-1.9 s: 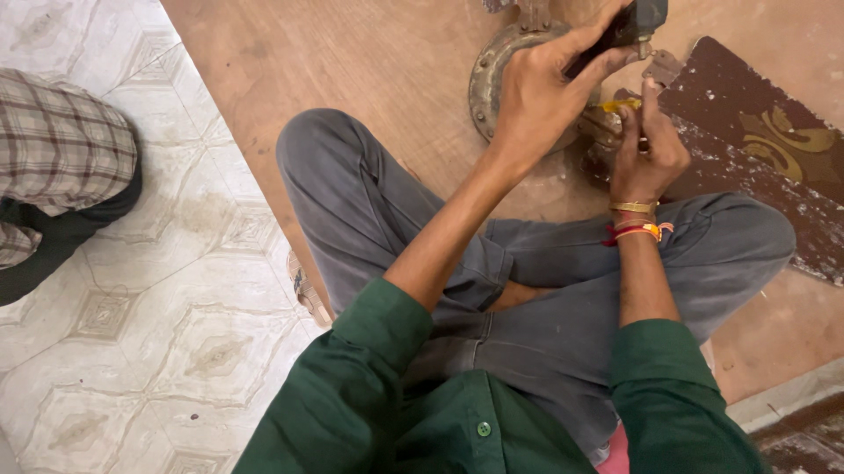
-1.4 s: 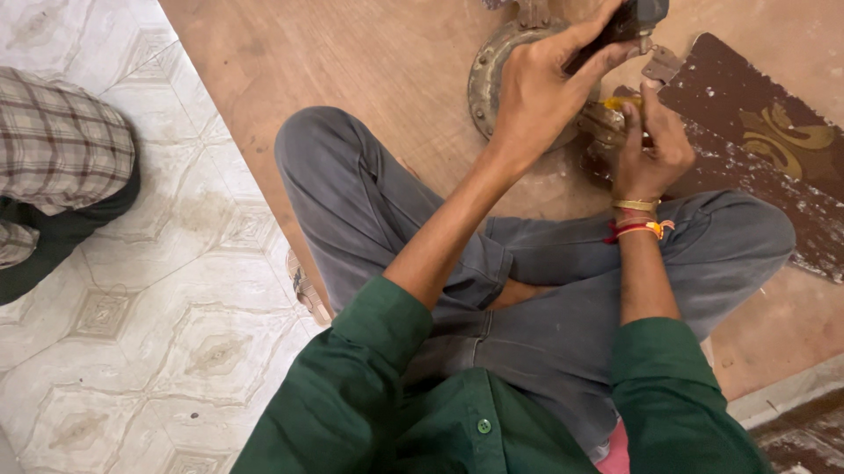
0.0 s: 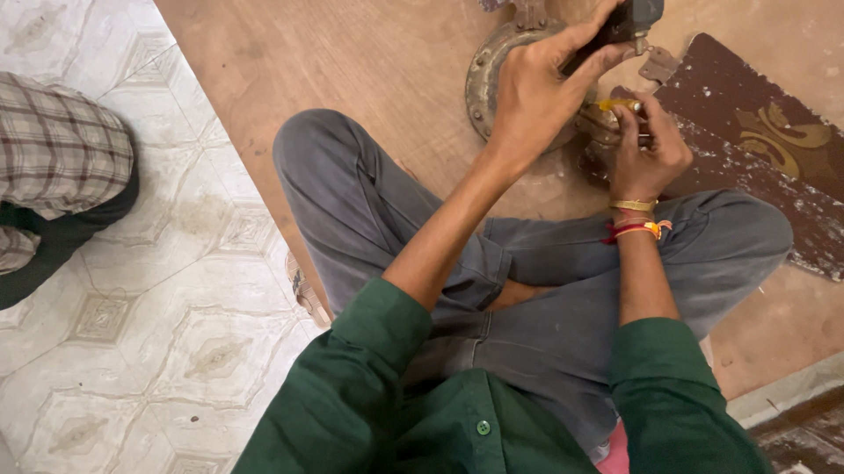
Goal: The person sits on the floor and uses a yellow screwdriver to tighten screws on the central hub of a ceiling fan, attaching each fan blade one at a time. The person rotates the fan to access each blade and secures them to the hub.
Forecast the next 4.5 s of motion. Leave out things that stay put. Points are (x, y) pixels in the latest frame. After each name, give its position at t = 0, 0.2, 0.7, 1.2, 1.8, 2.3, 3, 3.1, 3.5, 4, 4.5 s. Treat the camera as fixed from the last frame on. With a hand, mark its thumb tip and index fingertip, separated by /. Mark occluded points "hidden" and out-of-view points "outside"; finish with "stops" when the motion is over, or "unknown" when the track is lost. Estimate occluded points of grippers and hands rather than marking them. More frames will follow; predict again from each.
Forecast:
left hand: (621, 47)/(622, 9) (619, 53)/(618, 6) (618, 54)/outside (618, 58)/(615, 2) (610, 66)/(608, 15) (616, 54)/outside (623, 51)/(620, 1) (622, 52)/outside (627, 47)/outside (620, 53)/outside (624, 52)/outside
right hand: (624, 108)/(640, 93) (627, 112)/(652, 77) (624, 107)/(639, 90) (633, 111)/(641, 82) (627, 106)/(647, 74) (621, 111)/(649, 79) (636, 111)/(644, 82) (628, 110)/(643, 80) (631, 110)/(654, 77) (632, 105)/(653, 74) (621, 110)/(642, 79)

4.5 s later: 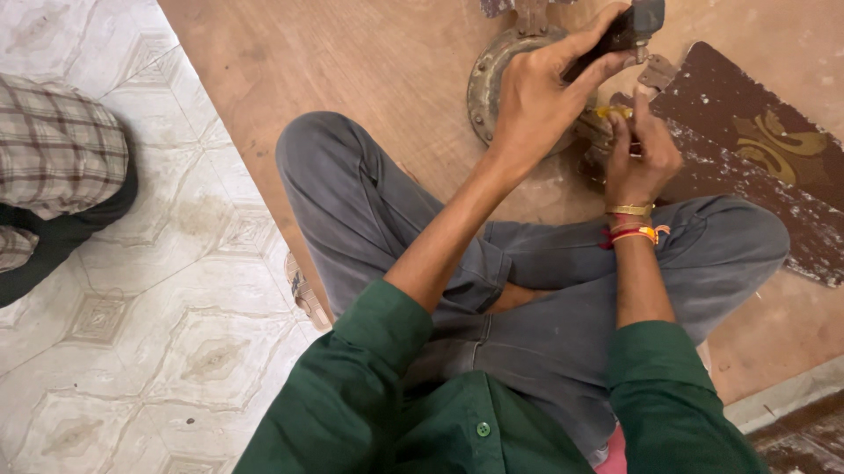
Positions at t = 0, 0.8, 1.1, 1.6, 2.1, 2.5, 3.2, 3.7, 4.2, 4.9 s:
yellow screwdriver: (609, 112) (608, 112) (608, 109) (609, 111) (610, 110) (608, 109) (605, 98) (611, 97) (556, 199) (546, 189)
brown ceiling fan with hub and downrod: (531, 92) (531, 92) (529, 90) (529, 92) (528, 92) (527, 91) (525, 92) (523, 108) (529, 109) (542, 107)
left hand: (621, 58)/(619, 8) (617, 64)/(614, 10) (617, 60)/(614, 9) (622, 59)/(617, 5) (620, 59)/(619, 3) (620, 56)/(618, 8) (601, 63)/(604, 20) (609, 56)/(606, 3) (618, 57)/(620, 25) (658, 33)/outside
right hand: (617, 115)/(639, 85) (620, 115)/(628, 93) (620, 110)/(629, 93) (619, 108)/(633, 97) (623, 112)/(625, 95) (618, 107)/(627, 100) (615, 86)/(630, 93) (622, 81)/(639, 87) (558, 167)/(555, 179) (522, 169)/(517, 170)

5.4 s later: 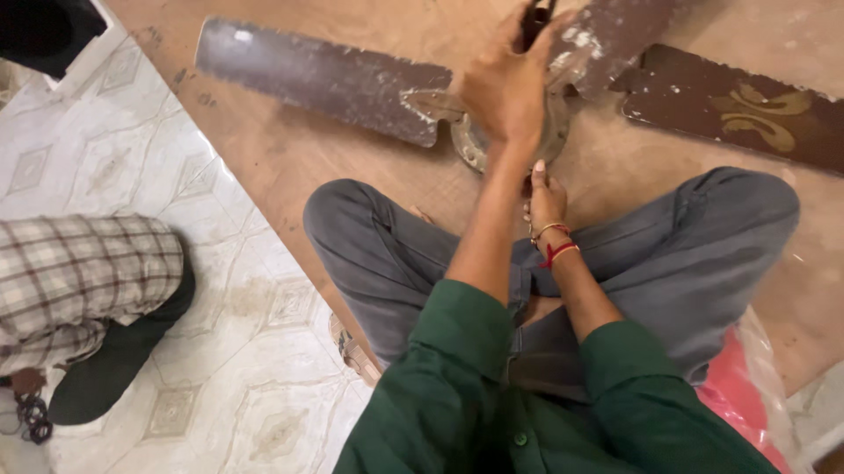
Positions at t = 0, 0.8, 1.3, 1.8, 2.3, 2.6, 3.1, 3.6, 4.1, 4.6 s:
yellow screwdriver: (531, 195) (561, 181) (571, 168) (574, 165) (576, 163) (580, 155) (613, 140) (590, 116) stops
brown ceiling fan with hub and downrod: (510, 121) (526, 129) (525, 130) (523, 129) (522, 127) (523, 124) (496, 120) (503, 111) stops
left hand: (557, 15)/(523, 1) (542, 29)/(517, 24) (534, 29)/(500, 36) (542, 36)/(505, 38) (571, 36)/(535, 39) (542, 29)/(504, 39) (528, 34)/(490, 46) (520, 61)/(512, 35) (525, 64)/(511, 39) (529, 63)/(518, 41)
right hand: (541, 165)/(528, 185) (545, 164)/(548, 181) (559, 156)/(559, 176) (561, 153)/(566, 167) (568, 152)/(565, 163) (571, 143)/(574, 165) (613, 135)/(618, 118) (598, 111)/(618, 95) (601, 113)/(624, 102) (595, 115)/(614, 102)

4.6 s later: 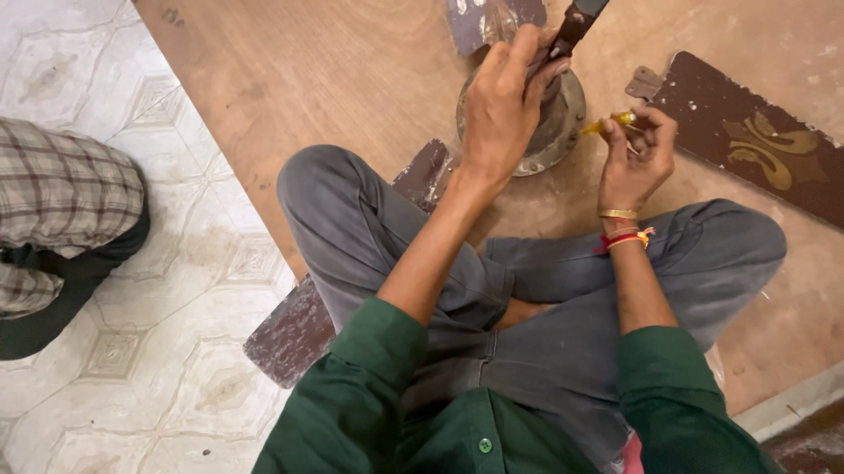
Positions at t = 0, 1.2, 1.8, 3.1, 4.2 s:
right hand: (613, 122)/(636, 110) (587, 129)/(600, 109) (605, 122)/(620, 101) (606, 130)/(613, 106) (600, 128)/(612, 107)

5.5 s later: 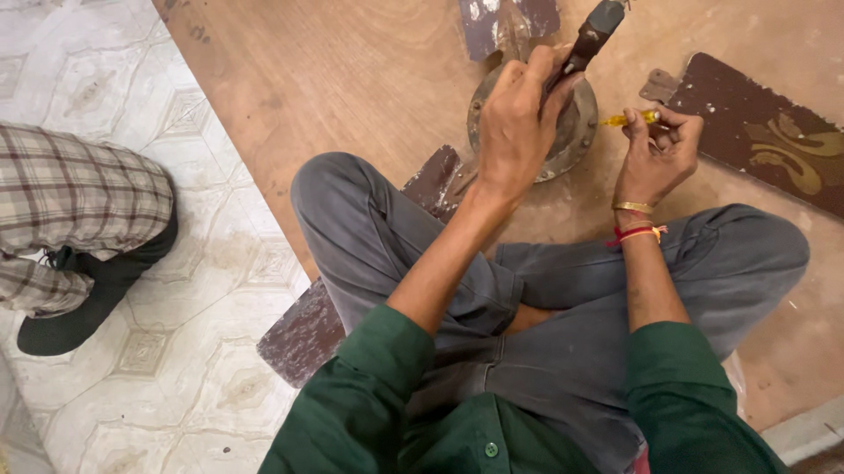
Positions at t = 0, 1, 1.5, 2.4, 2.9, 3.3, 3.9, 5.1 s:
yellow screwdriver: (620, 120) (615, 118) (613, 117) (604, 119) (614, 119) (603, 122) stops
right hand: (634, 111)/(657, 114) (629, 114)/(639, 95) (626, 114)/(642, 81) (618, 114)/(633, 90) (631, 113)/(650, 86) (610, 119)/(625, 99) (611, 115)/(630, 89) (628, 112)/(642, 82)

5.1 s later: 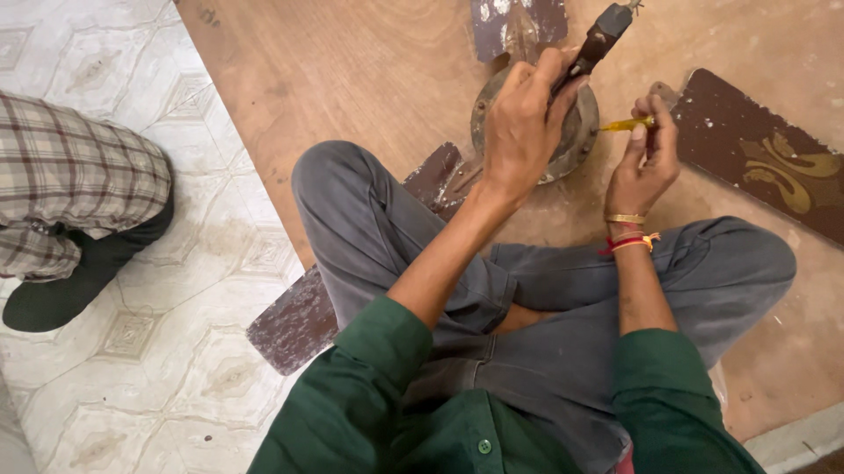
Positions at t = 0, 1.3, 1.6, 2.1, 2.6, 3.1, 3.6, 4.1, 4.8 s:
yellow screwdriver: (620, 125) (641, 126) (609, 153) (598, 151) (592, 152) (592, 151) (590, 151) (597, 153) (597, 152)
right hand: (642, 121)/(657, 92) (640, 134)/(649, 110) (584, 152)/(603, 155) (594, 157)/(594, 144) (590, 157)/(588, 142) (590, 156)/(587, 141) (593, 157)/(584, 142) (588, 151)/(598, 145) (589, 151)/(599, 145)

